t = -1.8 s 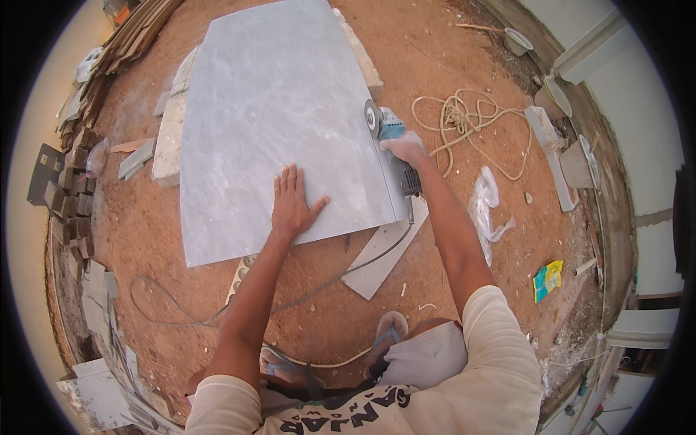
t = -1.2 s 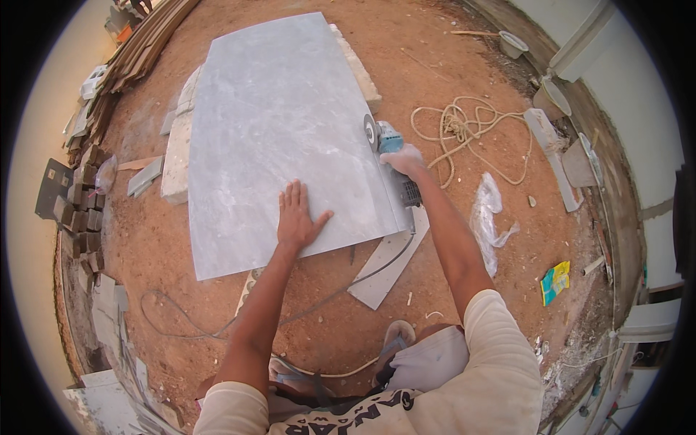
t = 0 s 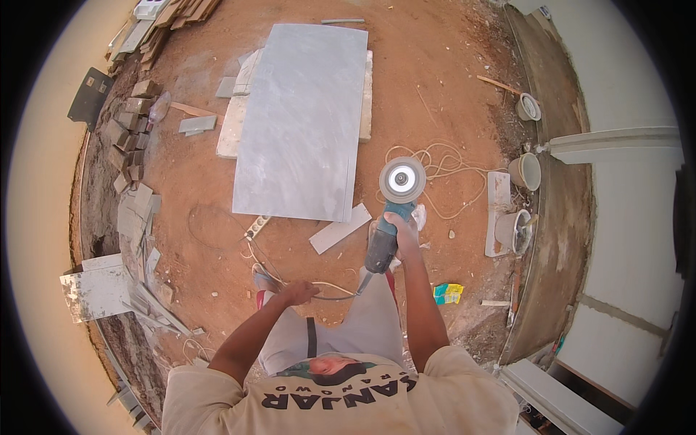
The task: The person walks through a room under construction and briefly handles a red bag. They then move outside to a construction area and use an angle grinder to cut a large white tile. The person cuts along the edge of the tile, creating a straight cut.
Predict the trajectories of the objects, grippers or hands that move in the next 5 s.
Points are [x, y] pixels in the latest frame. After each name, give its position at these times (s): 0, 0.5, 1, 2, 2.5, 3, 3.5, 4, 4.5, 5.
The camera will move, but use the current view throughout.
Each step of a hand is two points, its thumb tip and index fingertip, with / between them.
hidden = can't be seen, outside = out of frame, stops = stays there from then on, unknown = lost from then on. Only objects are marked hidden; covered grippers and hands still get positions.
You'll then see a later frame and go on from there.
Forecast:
blue angle grinder: [394, 215] [469, 171] [464, 147] [369, 144] [370, 149] stops
black power cord: [285, 286] [295, 375] [346, 405] [368, 250] [386, 261] stops
left hand: [318, 290]/[312, 294] [308, 366]/[300, 372] [354, 398]/[352, 405] [374, 241]/[364, 246] [397, 152]/[389, 153] stops
right hand: [388, 213]/[388, 209] [466, 168]/[460, 168] [461, 146]/[455, 145] [371, 149]/[365, 143] [374, 155]/[367, 146] stops

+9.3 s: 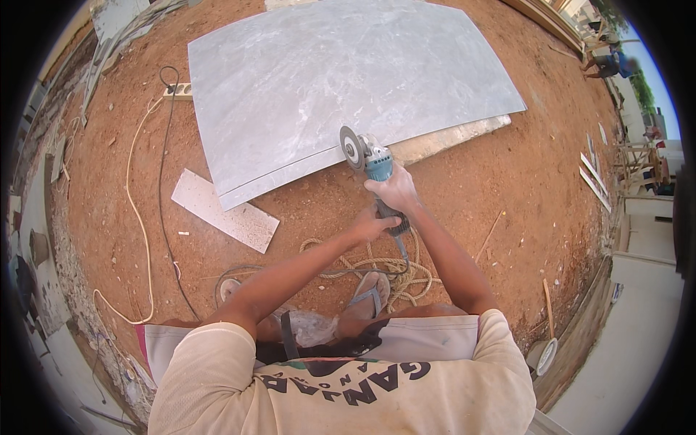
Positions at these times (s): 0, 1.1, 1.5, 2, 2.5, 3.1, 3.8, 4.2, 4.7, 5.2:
blue angle grinder: [378, 174] [378, 189] [377, 190] [377, 191] [376, 189] [376, 187] [375, 193] [370, 196] stops
left hand: [398, 221]/[395, 210] [399, 237]/[396, 222] [397, 236]/[395, 221] [396, 237]/[392, 220] [396, 237]/[392, 216] [395, 235]/[391, 215] [391, 240]/[391, 226] [385, 244]/[386, 229] [376, 245]/[378, 231] [374, 245]/[378, 231]
right hand: [370, 183]/[381, 170] [370, 199]/[385, 188] [367, 200]/[385, 191] [366, 200]/[384, 191] [365, 198]/[384, 189] [365, 196]/[383, 188] [364, 202]/[382, 195] [359, 205]/[378, 198] [353, 204]/[375, 196] [352, 203]/[373, 199]

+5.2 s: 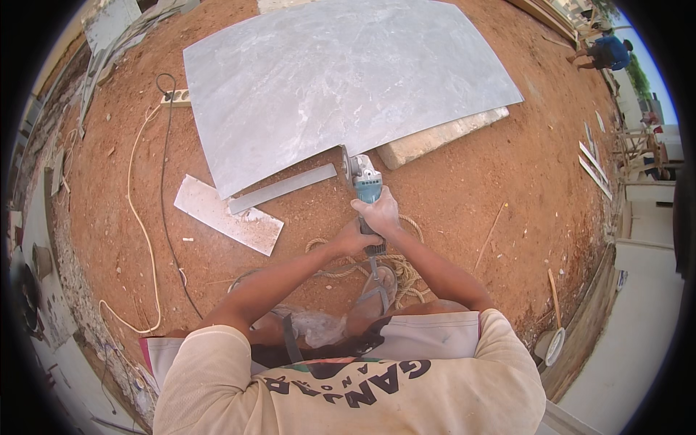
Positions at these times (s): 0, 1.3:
blue angle grinder: [368, 194] [357, 204]
left hand: [380, 243]/[383, 228] [365, 260]/[366, 252]
right hand: [356, 202]/[376, 196] [343, 213]/[363, 210]

